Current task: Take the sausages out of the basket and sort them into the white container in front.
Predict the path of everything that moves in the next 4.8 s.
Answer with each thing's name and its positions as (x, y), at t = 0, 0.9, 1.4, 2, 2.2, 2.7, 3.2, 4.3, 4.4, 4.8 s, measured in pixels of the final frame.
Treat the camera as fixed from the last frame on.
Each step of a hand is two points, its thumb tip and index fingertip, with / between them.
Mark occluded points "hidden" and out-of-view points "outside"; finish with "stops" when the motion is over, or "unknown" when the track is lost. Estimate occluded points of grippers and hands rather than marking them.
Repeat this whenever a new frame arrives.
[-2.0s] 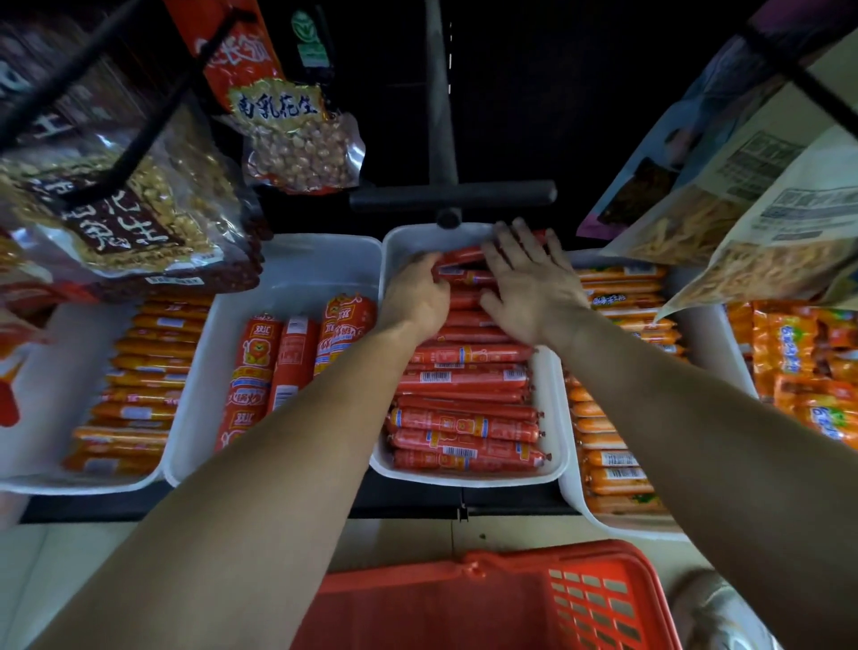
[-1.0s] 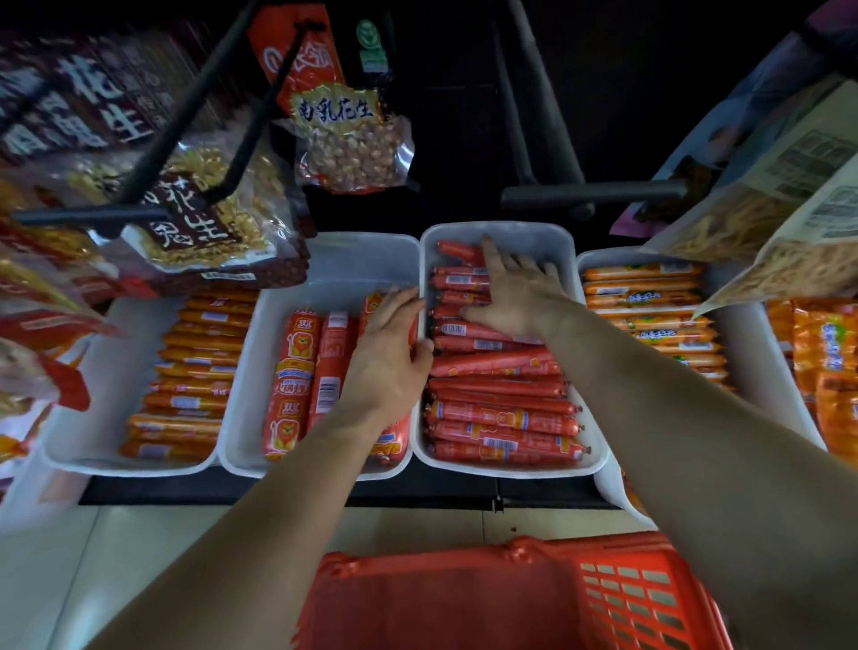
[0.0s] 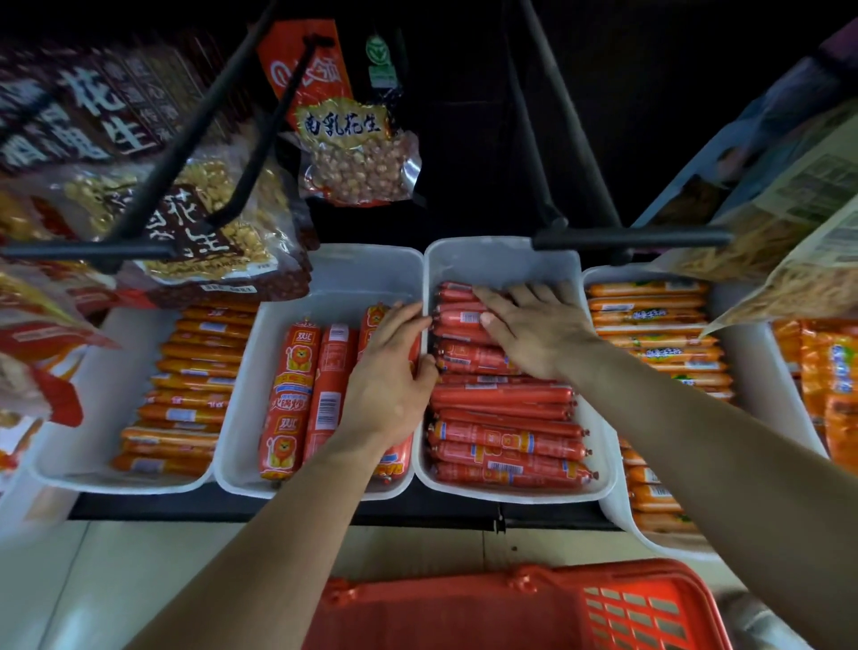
left hand: (428, 349)/(428, 311) (404, 368)/(411, 320) (396, 401)/(400, 352) (407, 370)/(406, 328) (436, 328)/(433, 287) (488, 286)/(463, 267) (480, 286)/(450, 247) (470, 413)/(461, 369) (476, 415)/(475, 383) (411, 419)/(425, 392)
right hand: (486, 313)/(482, 280) (443, 418)/(438, 353) (482, 450)/(467, 386) (462, 349)/(479, 280) (466, 350)/(483, 281) (508, 374)/(539, 302) (489, 328)/(516, 262) (501, 446)/(485, 380) (496, 453)/(485, 382) (450, 447)/(423, 409)

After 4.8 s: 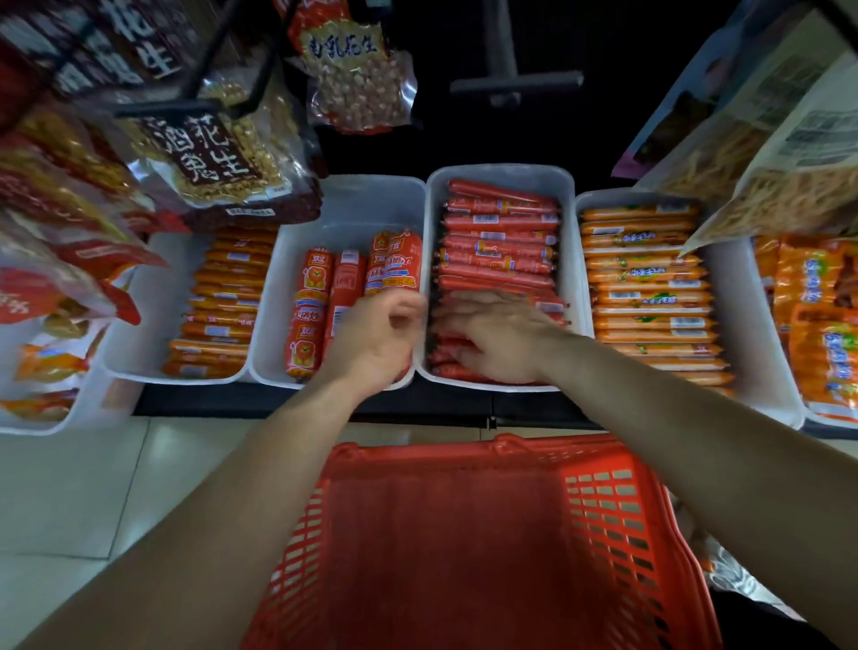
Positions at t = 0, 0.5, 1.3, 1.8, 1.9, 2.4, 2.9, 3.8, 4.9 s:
bunch of thin red sausages: (497, 279) (497, 273) (498, 285) (499, 285) (500, 285) (499, 287) (503, 290) (500, 259) (500, 259)
thick red sausage with cartoon label: (310, 312) (310, 312) (310, 312) (310, 312) (310, 312) (310, 312) (310, 312) (310, 298) (305, 292)
thick red sausage with barcode: (345, 303) (345, 303) (345, 303) (345, 303) (345, 303) (345, 303) (345, 303) (345, 303) (319, 315)
thick red sausage with orange label: (401, 284) (401, 284) (401, 284) (401, 284) (401, 284) (401, 284) (401, 284) (401, 284) (371, 315)
left hand: (413, 323)/(426, 301) (365, 331)/(376, 309) (410, 284)/(404, 254) (408, 284)/(404, 252) (408, 284)/(404, 253) (412, 285)/(406, 252) (491, 206)/(465, 173) (342, 341)/(337, 298) (339, 313)/(344, 274)
right hand: (447, 348)/(425, 319) (434, 359)/(432, 362) (438, 323)/(435, 301) (441, 309)/(440, 272) (443, 308)/(438, 270) (447, 268)/(439, 224) (485, 251)/(511, 195) (397, 345)/(408, 285) (377, 338)/(391, 301)

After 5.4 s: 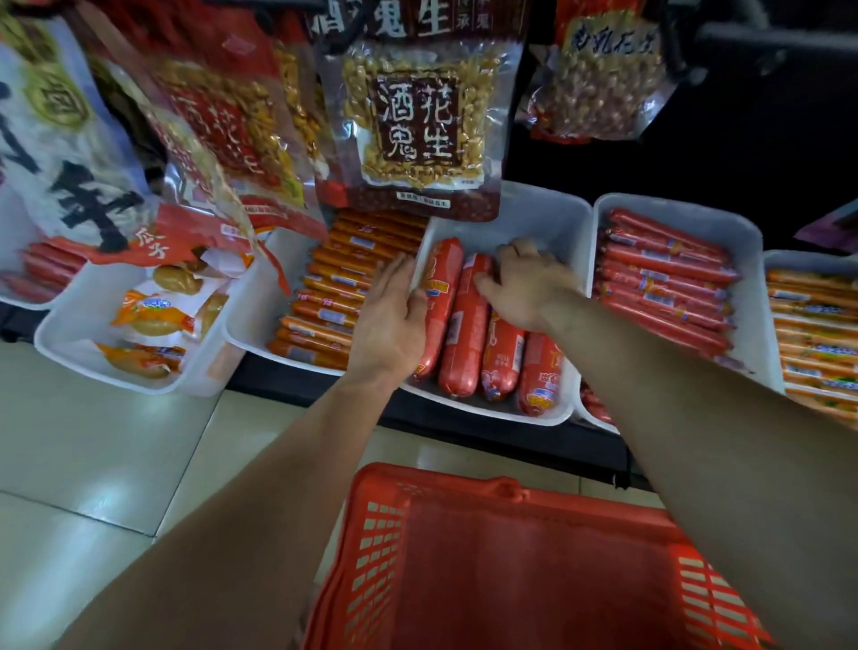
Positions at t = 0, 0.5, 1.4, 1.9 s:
left hand: (416, 286)/(408, 256) (421, 283)/(414, 259) (438, 294)/(414, 253) (443, 297)/(413, 254)
right hand: (476, 277)/(498, 256) (451, 258)/(476, 252) (465, 257)/(479, 231) (484, 260)/(514, 271)

